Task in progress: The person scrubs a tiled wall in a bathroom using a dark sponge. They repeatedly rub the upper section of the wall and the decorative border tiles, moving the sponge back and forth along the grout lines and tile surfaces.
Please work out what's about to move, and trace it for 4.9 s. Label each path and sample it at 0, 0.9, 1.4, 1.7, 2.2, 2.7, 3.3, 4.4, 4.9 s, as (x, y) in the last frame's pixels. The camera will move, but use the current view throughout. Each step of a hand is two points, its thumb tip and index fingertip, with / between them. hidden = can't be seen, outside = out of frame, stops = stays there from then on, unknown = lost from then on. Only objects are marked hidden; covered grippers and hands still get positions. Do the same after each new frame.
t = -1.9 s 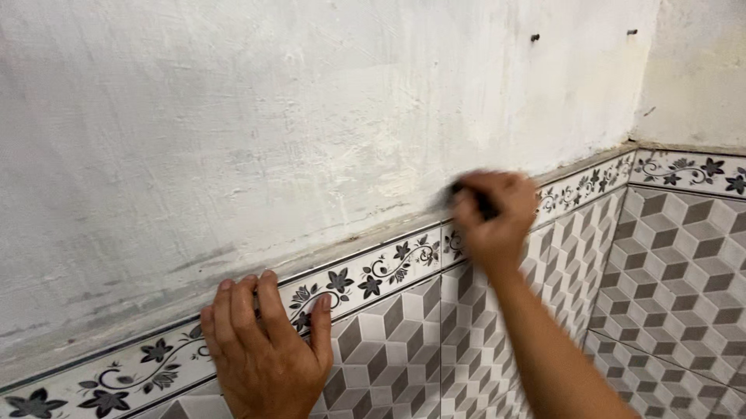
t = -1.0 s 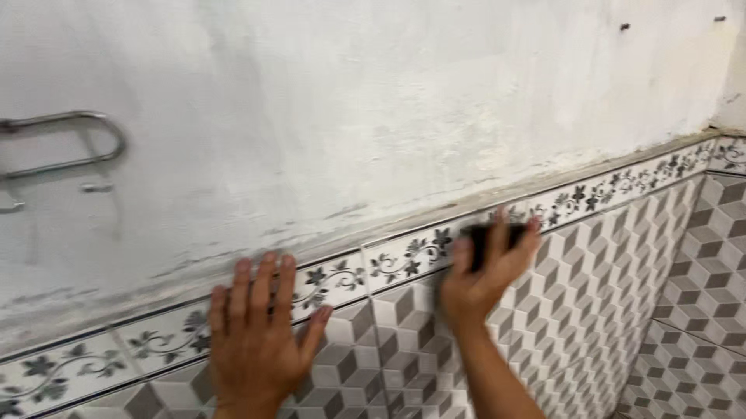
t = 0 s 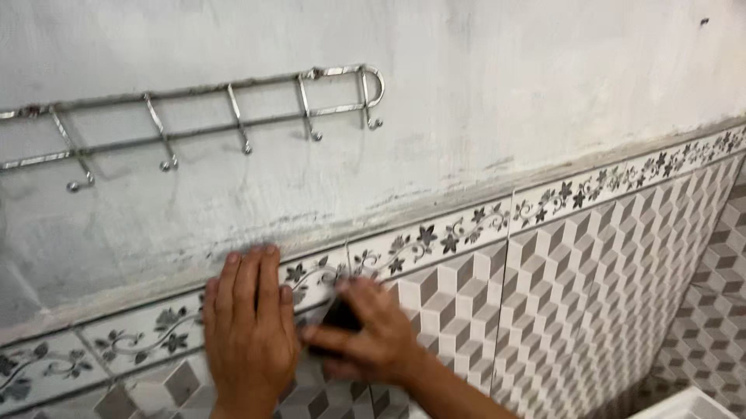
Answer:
dark scrubbing sponge: (336, 322) (346, 274) (197, 365) outside outside (321, 312) (371, 303) (563, 180) (598, 164)
left hand: (288, 292)/(271, 253) (174, 342)/(193, 291) (74, 395)/(68, 353) outside/(48, 378) outside/(31, 386) (166, 380)/(156, 328) (350, 287)/(333, 248) (482, 229)/(458, 205) (526, 217)/(501, 196)
right hand: (325, 348)/(325, 314) (306, 279)/(341, 242) (180, 413)/(165, 360) outside/(80, 415) outside (291, 319)/(315, 285) (368, 299)/(378, 267) (531, 180)/(545, 150) (570, 159)/(581, 155)

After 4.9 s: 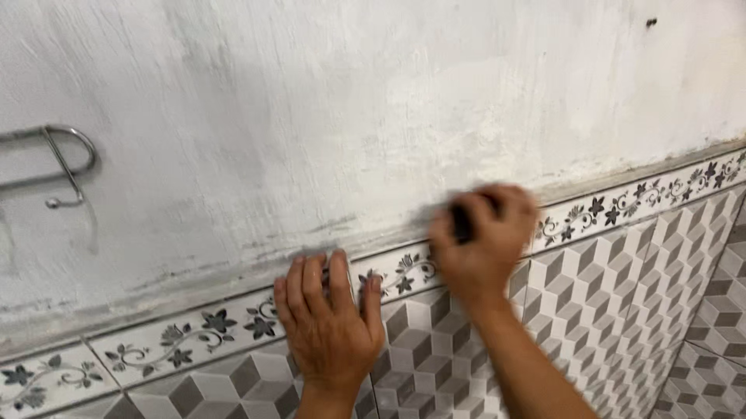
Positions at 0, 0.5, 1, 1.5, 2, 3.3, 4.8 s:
dark scrubbing sponge: (472, 219) (476, 209) (388, 198) (94, 305) outside outside outside
left hand: (372, 285)/(335, 257) (373, 287)/(320, 256) (269, 339)/(171, 319) (222, 394)/(149, 364) outside/(8, 394) outside outside
right hand: (435, 209)/(453, 203) (452, 201)/(475, 192) (358, 231)/(373, 167) (99, 337)/(49, 302) (10, 359)/outside outside outside

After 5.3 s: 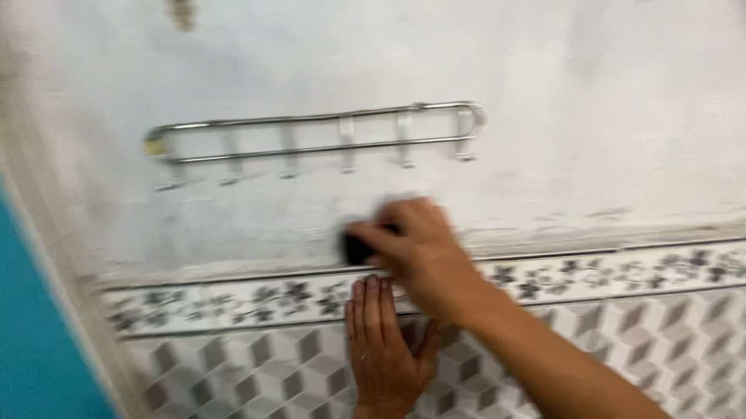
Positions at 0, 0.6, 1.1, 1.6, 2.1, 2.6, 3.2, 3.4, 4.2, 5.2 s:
dark scrubbing sponge: (367, 244) (501, 239) (549, 228) (652, 219) outside outside outside outside (679, 219) (395, 266)
left hand: (442, 323)/(385, 285) (406, 270)/(356, 259) (549, 268)/(503, 242) (660, 261)/(616, 229) outside/(730, 216) outside/(718, 214) outside/(734, 225) (678, 280)/(611, 229) (471, 316)/(407, 268) (359, 364)/(302, 328)
right hand: (373, 259)/(351, 223) (522, 263)/(499, 239) (569, 249)/(552, 224) (671, 244)/(649, 219) outside outside outside outside (680, 243)/(686, 197) (361, 253)/(379, 229)

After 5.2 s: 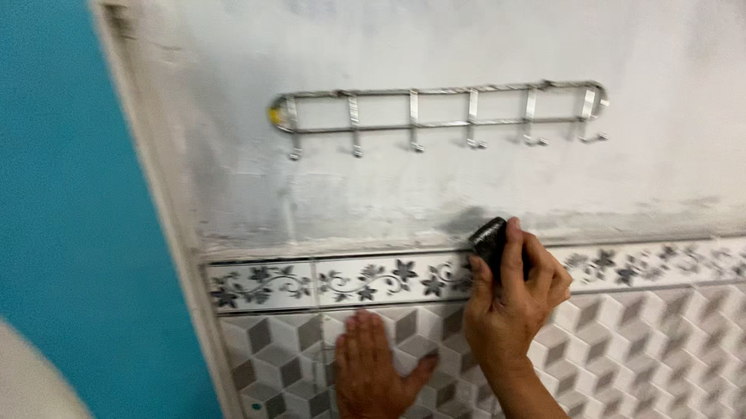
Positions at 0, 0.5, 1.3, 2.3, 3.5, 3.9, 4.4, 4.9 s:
dark scrubbing sponge: (495, 247) (300, 283) (273, 356) (327, 329) (314, 381) (333, 328) (320, 368) (334, 400)
left hand: (425, 352)/(366, 312) (438, 367)/(393, 322) (432, 361)/(391, 321) (294, 313)/(292, 283) (335, 372)/(289, 367) (356, 331)/(325, 321) (342, 371)/(310, 368) (356, 397)/(323, 392)
right hand: (459, 232)/(474, 208) (308, 291)/(268, 271) (281, 359)/(246, 343) (337, 361)/(319, 336) (443, 256)/(461, 214) (381, 303)/(384, 258) (362, 296)/(383, 248) (358, 297)/(380, 249)

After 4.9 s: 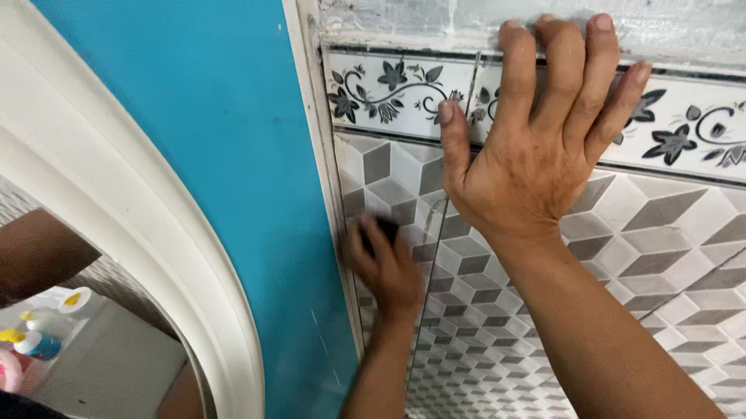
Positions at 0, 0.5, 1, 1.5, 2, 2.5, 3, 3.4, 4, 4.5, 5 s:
dark scrubbing sponge: (379, 234) (382, 265) (373, 198) (372, 88) (369, 251) (368, 302) (362, 234) (377, 323) (392, 306) (387, 319) (390, 326)
left hand: (403, 240)/(369, 222) (395, 267)/(373, 250) (393, 206)/(370, 186) (386, 143)/(370, 105) (388, 265)/(368, 245) (386, 314)/(369, 295) (384, 256)/(365, 243) (388, 321)/(357, 316) (406, 305)/(379, 317) (391, 311)/(373, 320) (400, 316)/(381, 327)
right hand: (450, 100)/(515, 29) (449, 79)/(514, 20) (456, 92)/(521, 19) (456, 88)/(523, 23) (449, 108)/(512, 36) (444, 117)/(505, 50) (445, 126)/(500, 57) (441, 121)/(506, 67) (454, 105)/(518, 51) (452, 105)/(515, 47) (447, 112)/(510, 60)

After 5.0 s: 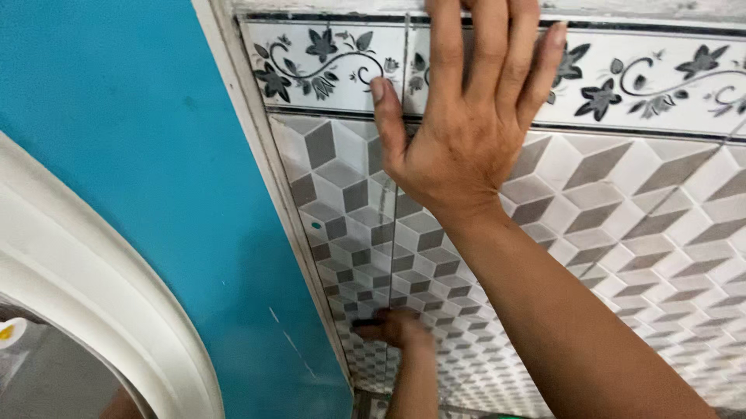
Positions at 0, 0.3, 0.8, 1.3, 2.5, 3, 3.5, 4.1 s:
dark scrubbing sponge: (368, 322) (414, 318) (386, 308) (387, 279) (592, 142) (673, 168) outside outside
left hand: (377, 310)/(359, 324) (416, 317)/(416, 315) (384, 307)/(378, 311) (417, 273)/(372, 267) (484, 164)/(447, 97) (473, 176)/(429, 105) (502, 175)/(434, 102) (608, 177)/(581, 111)
right hand: (380, 74)/outside (378, 79)/(445, 6) (376, 81)/(445, 11) (390, 110)/outside (562, 190)/(632, 144) (632, 187)/(703, 132) outside outside

